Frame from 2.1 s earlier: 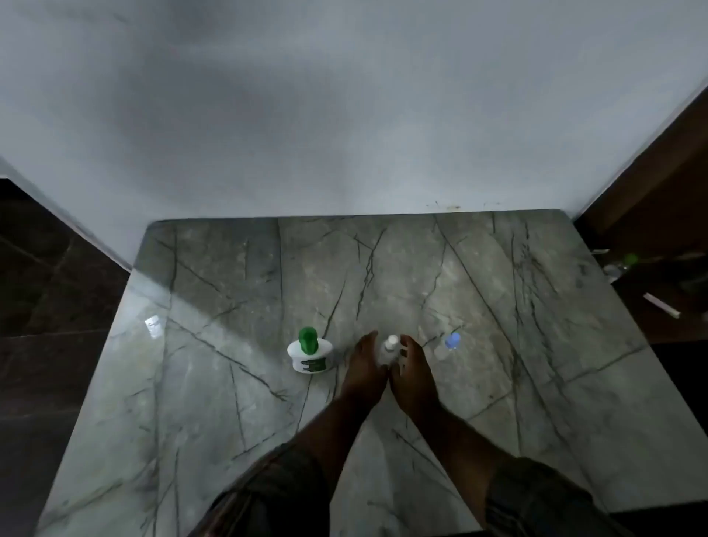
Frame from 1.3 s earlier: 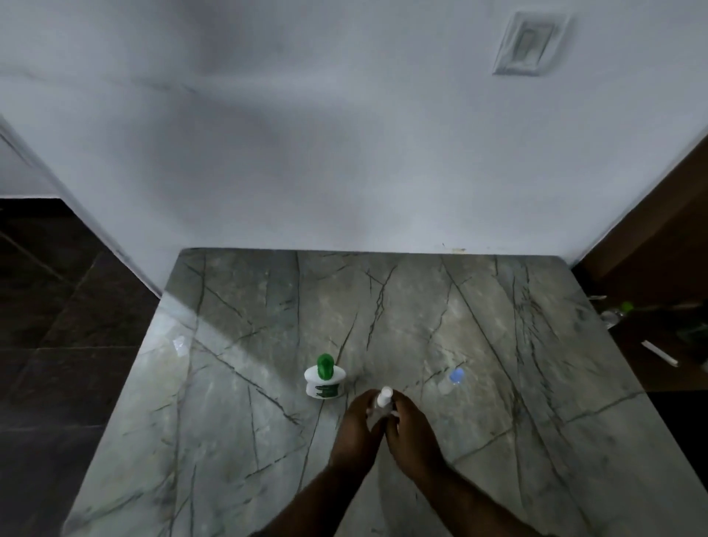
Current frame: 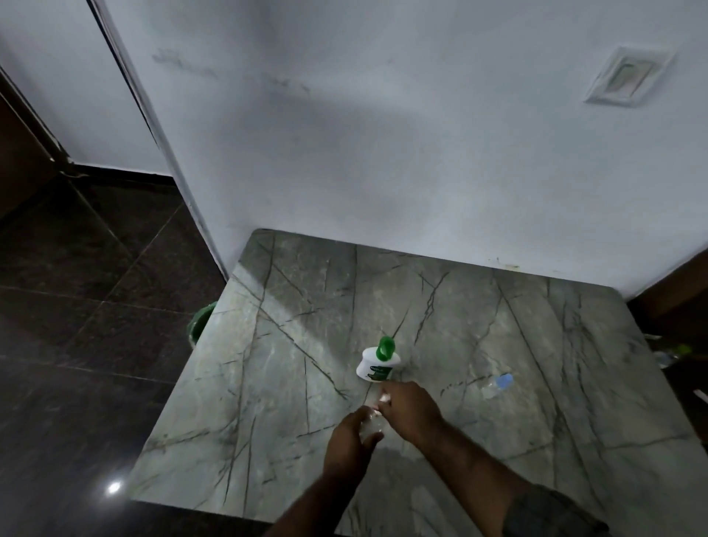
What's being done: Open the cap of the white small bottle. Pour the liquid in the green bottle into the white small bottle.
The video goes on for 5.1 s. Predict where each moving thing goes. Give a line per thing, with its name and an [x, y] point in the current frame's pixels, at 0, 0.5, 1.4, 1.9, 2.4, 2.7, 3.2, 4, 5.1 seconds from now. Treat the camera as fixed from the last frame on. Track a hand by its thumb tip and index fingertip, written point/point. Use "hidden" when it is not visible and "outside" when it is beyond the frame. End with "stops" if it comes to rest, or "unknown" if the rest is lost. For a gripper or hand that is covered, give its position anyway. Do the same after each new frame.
small clear bottle: [372, 423] [375, 426] [372, 423] [368, 422] [375, 412] [381, 398] [382, 382] stops
white spray cap with tube: [385, 400] [387, 406] [453, 388] [435, 408] [445, 394] hidden hidden [512, 402] [512, 402]
left hand: [382, 433]/[368, 407] [384, 437]/[369, 408] [383, 430]/[367, 407] [379, 429]/[367, 409] [384, 421]/[367, 400] [393, 401]/[376, 385] [394, 385]/[376, 369] [393, 382]/[374, 366] [393, 386]/[380, 368]
right hand: [377, 400]/[379, 399] [390, 406]/[384, 406] [446, 392]/[455, 396] [431, 409]/[439, 412] [430, 384]/[445, 374] [392, 342]/[391, 327] [387, 346]/[382, 338] [386, 348]/[387, 344] [384, 348]/[387, 343]

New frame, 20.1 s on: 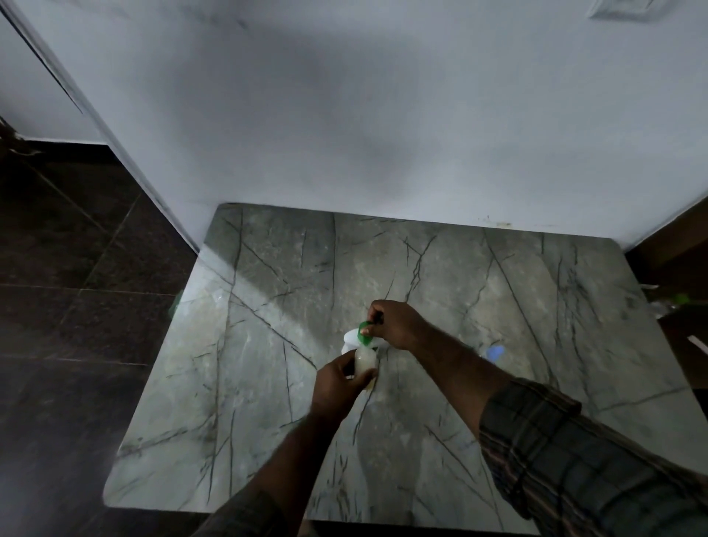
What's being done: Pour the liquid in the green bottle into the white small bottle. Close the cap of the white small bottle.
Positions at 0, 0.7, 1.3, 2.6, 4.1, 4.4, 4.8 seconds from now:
white spray cap with tube: hidden hidden hidden hidden [496, 390] [481, 430] [427, 342]
left hand: [376, 371]/[364, 353] [376, 371]/[363, 352] [376, 372]/[363, 354] [375, 372]/[363, 352] [374, 386]/[363, 361] [379, 386]/[367, 360] [386, 390]/[374, 362]
right hand: [362, 332]/[372, 325] [363, 329]/[373, 322] [362, 328]/[374, 321] [360, 326]/[373, 323] [495, 389]/[499, 388] [473, 427]/[478, 427] [424, 350]/[421, 334]

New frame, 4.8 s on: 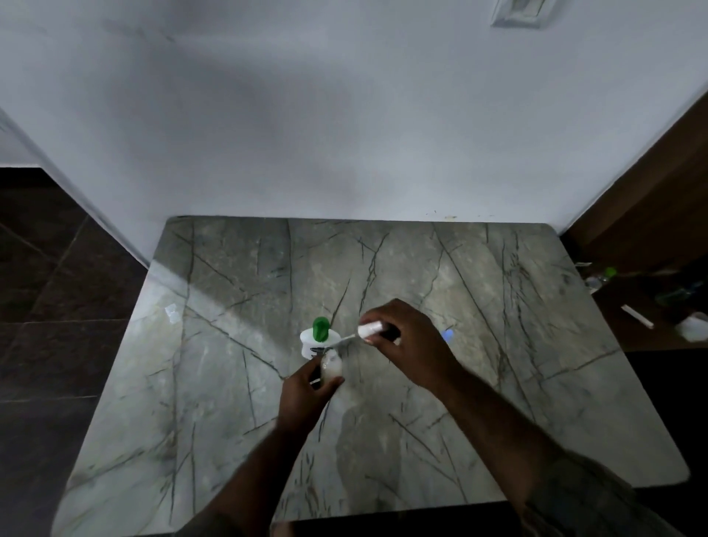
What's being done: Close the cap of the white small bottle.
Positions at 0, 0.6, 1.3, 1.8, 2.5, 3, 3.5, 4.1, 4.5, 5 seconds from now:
small clear bottle: [331, 368] [331, 371] [342, 377] [346, 382] [343, 375] [345, 375] [343, 374] [351, 370] [378, 341] [381, 344]
white spray cap with tube: [371, 329] [353, 332] [345, 352] [350, 360] [347, 359] [349, 353] [345, 356] [357, 348] [384, 329] [387, 334]
left hand: [342, 383]/[330, 358] [344, 384]/[330, 359] [354, 389]/[346, 366] [358, 391]/[355, 370] [356, 386]/[352, 367] [358, 383]/[353, 359] [356, 383]/[350, 364] [358, 382]/[355, 359] [333, 456]/[328, 460] [319, 481]/[314, 475]
right hand: [368, 337]/[364, 322] [354, 336]/[344, 329] [331, 365]/[348, 349] [339, 371]/[349, 342] [340, 371]/[342, 345] [334, 361]/[348, 344] [337, 364]/[347, 349] [343, 361]/[353, 355] [371, 342]/[381, 331] [376, 349]/[383, 336]

